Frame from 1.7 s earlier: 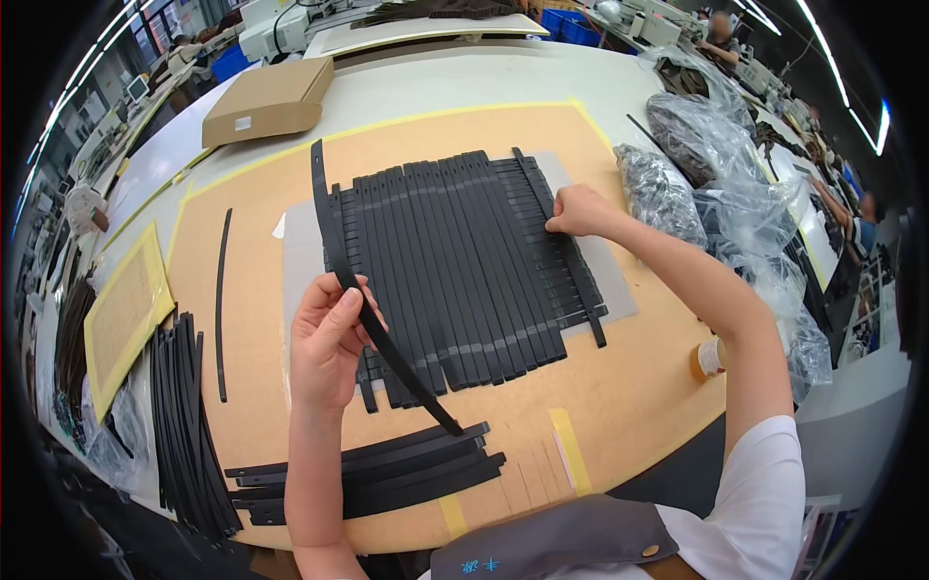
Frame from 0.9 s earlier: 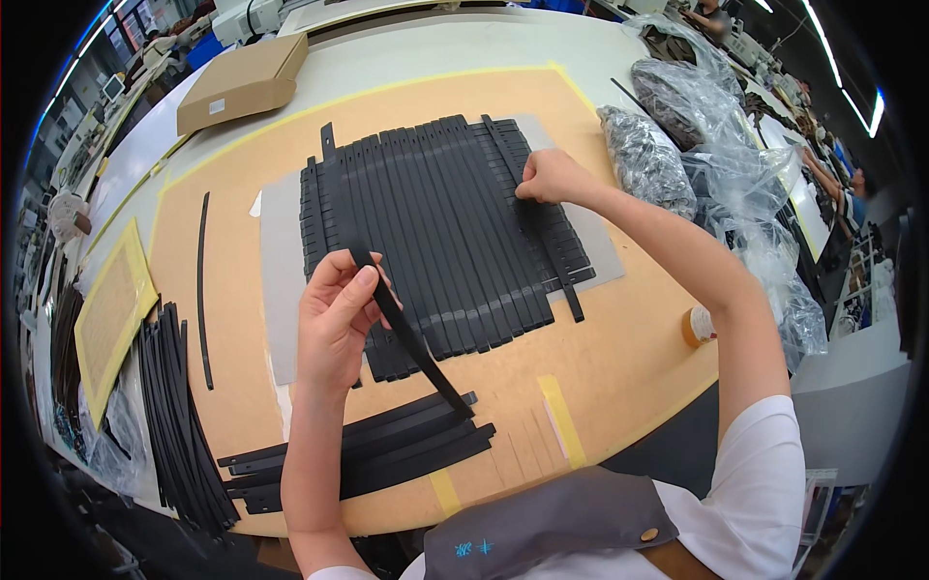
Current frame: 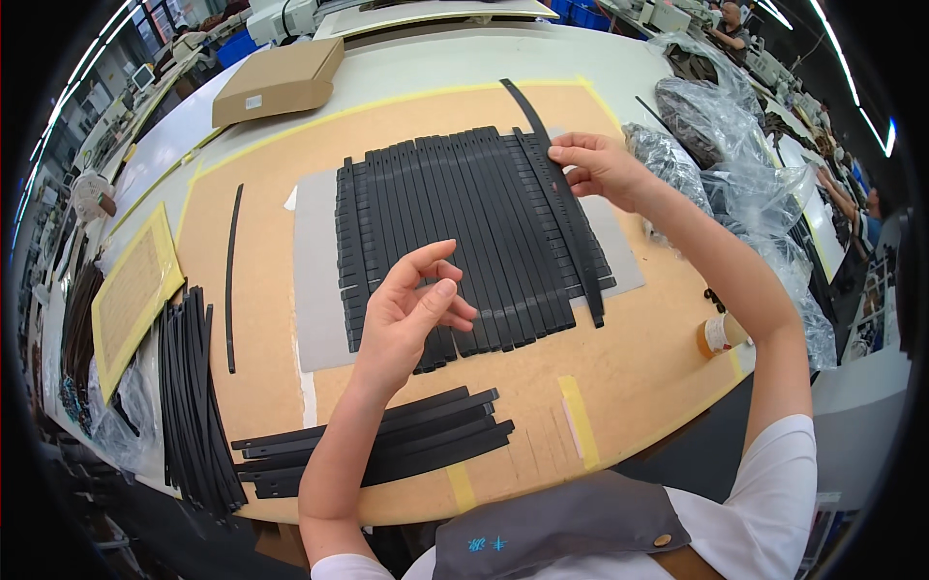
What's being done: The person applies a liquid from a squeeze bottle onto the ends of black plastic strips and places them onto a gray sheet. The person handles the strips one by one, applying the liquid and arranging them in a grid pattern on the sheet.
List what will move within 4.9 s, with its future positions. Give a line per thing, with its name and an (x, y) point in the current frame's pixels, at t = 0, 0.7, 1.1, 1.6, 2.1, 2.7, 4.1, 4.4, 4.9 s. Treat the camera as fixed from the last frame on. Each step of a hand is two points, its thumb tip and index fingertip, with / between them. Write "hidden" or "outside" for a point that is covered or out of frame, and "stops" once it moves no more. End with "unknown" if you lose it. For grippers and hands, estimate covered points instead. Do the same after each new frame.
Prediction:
black plastic strip: (565, 188) (574, 211) (574, 216) stops
left hand: (446, 282)/(451, 245) (432, 278)/(436, 243) (432, 278)/(435, 244) (433, 277)/(436, 245) (431, 277)/(434, 245) (427, 274)/(430, 244) (701, 443)/(697, 427) (661, 504)/(652, 497) (683, 540)/(689, 526)
right hand: (552, 150)/(547, 153) (569, 197)/(570, 200) (571, 204)/(575, 208) (552, 212)/(562, 207) (559, 196)/(567, 193) (562, 195)/(569, 192) (437, 393)/(355, 455) (578, 426)/(470, 480) (556, 469)/(477, 513)

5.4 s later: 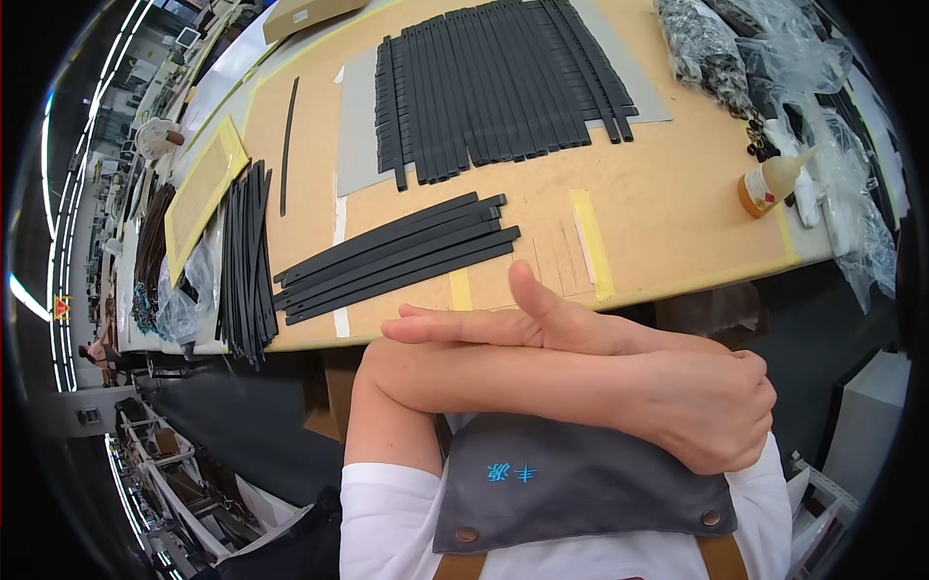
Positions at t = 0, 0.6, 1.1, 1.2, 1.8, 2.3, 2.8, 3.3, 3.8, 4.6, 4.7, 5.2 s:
black plastic strip: (399, 283) (399, 283) (399, 283) (399, 283) (399, 283) (399, 283) (402, 280) (445, 284) (441, 282) (439, 291) stops
squeeze bottle of amber liquid: (769, 183) (769, 183) (769, 183) (769, 183) (769, 183) (769, 183) (770, 184) (730, 188) (681, 213) (650, 224) stops
left hand: (724, 433)/(729, 410) (624, 533)/(652, 514) (561, 498)/(594, 481) (551, 478)/(586, 460) (472, 318)/(478, 300) (400, 272)/(391, 257) (397, 271)/(385, 260) (471, 285)/(464, 274) (485, 283)/(485, 263) (496, 287)/(491, 273) stops
right hand: (620, 330)/(468, 355) (565, 504)/(453, 484) (809, 524)/outside unknown

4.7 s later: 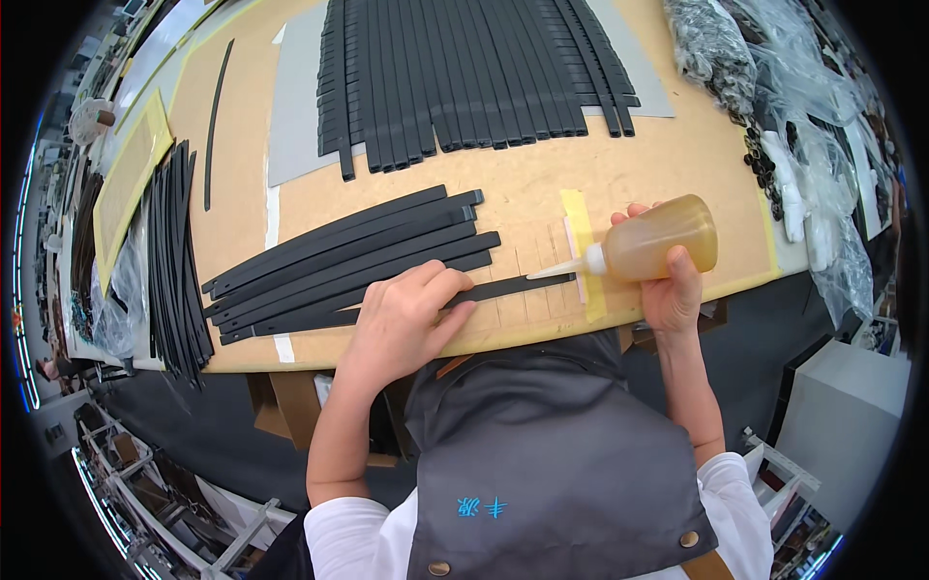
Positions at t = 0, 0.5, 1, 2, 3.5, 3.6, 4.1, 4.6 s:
black plastic strip: (395, 307) (394, 306) (394, 307) (395, 308) (398, 310) (413, 306) stops
squeeze bottle of amber liquid: (656, 242) (648, 240) (647, 238) (647, 238) (679, 238) (693, 238) stops
right hand: (672, 249)/(652, 203) (664, 241)/(643, 203) (663, 239)/(642, 201) (667, 235)/(641, 200) (722, 227)/(677, 198) (740, 227)/(691, 196) (726, 231)/(691, 198) (732, 226)/(692, 199)

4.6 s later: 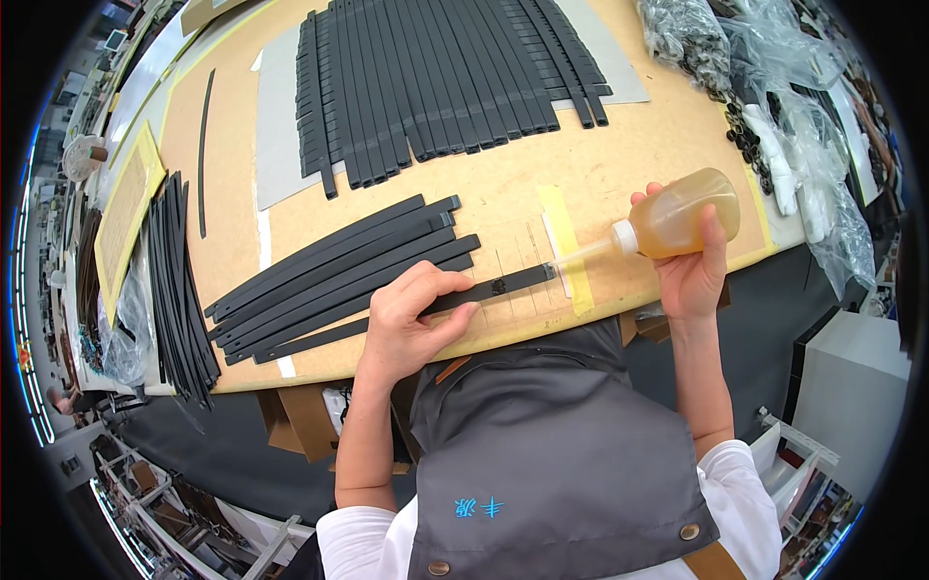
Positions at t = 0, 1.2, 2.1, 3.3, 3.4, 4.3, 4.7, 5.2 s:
black plastic strip: (405, 315) (358, 313) (380, 320) (367, 323) (367, 323) (402, 314) (409, 319) (409, 318)
squeeze bottle of amber liquid: (679, 217) (691, 209) (634, 228) (598, 232) (603, 230) (674, 211) (702, 221) (692, 221)
left hand: (466, 304)/(462, 284) (259, 339)/(259, 320) (279, 347)/(296, 327) (288, 346)/(301, 322) (288, 346)/(301, 322) (368, 359)/(372, 357) (448, 317)/(441, 304) (451, 322)/(444, 295)
right hand: (714, 205)/(672, 182) (734, 207)/(686, 179) (657, 222)/(627, 191) (612, 227)/(591, 194) (618, 225)/(596, 191) (721, 193)/(660, 179) (747, 209)/(691, 190) (730, 212)/(681, 186)

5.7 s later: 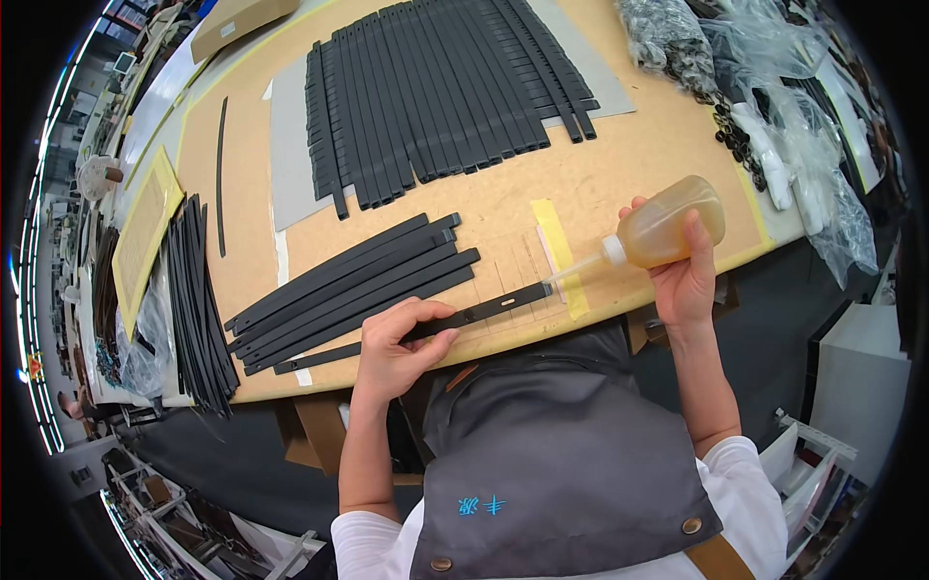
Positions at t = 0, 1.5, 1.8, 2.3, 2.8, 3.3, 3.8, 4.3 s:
black plastic strip: (417, 331) (275, 120) (322, 20) (406, 12) stops
squeeze bottle of amber liquid: (668, 226) (713, 190) (720, 183) (722, 193) (721, 192) (720, 206) (720, 193) (720, 192)
left hand: (449, 332)/(445, 314) (286, 120)/(279, 106) (349, 10)/(346, 2) outside outside (456, 2)/outside (456, 1)/outside (447, 3)/outside
right hand: (696, 212)/(660, 192) (746, 186)/(713, 163) (751, 178)/(718, 157) (749, 189)/(718, 165) (751, 190)/(715, 164) (749, 207)/(713, 176) (750, 191)/(714, 167) (750, 190)/(715, 166)

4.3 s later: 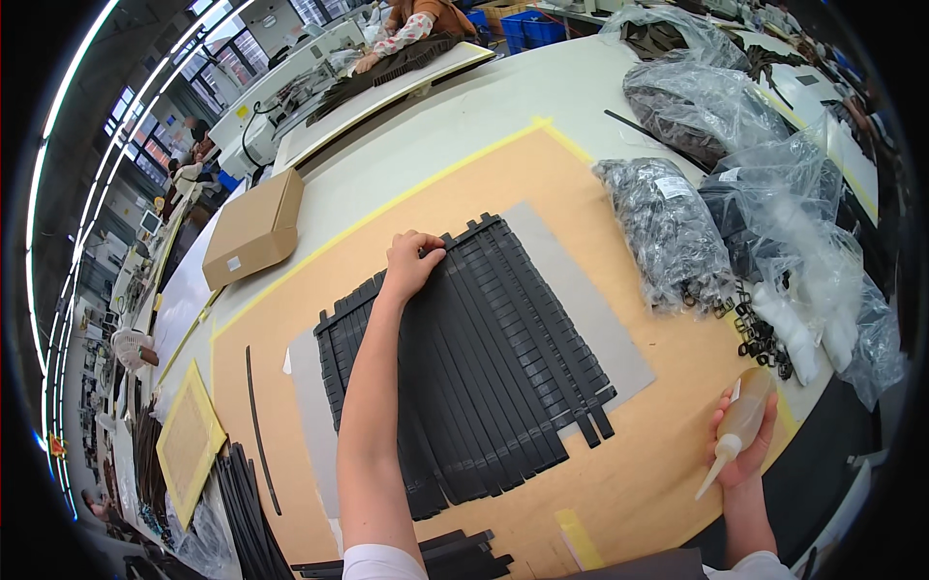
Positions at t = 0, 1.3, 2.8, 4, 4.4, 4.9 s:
squeeze bottle of amber liquid: (743, 413) (751, 405) (718, 419) (602, 544) outside (376, 575)
left hand: (440, 253)/(439, 247) (412, 271)/(407, 267) (535, 420)/(543, 403) (618, 567)/(615, 519) outside/(542, 569) outside/(371, 553)
right hand: (774, 396)/(738, 386) (780, 386)/(742, 377) (750, 394)/(710, 399) (772, 407)/(780, 391) (757, 376)/(771, 348) (771, 321)/(778, 299)

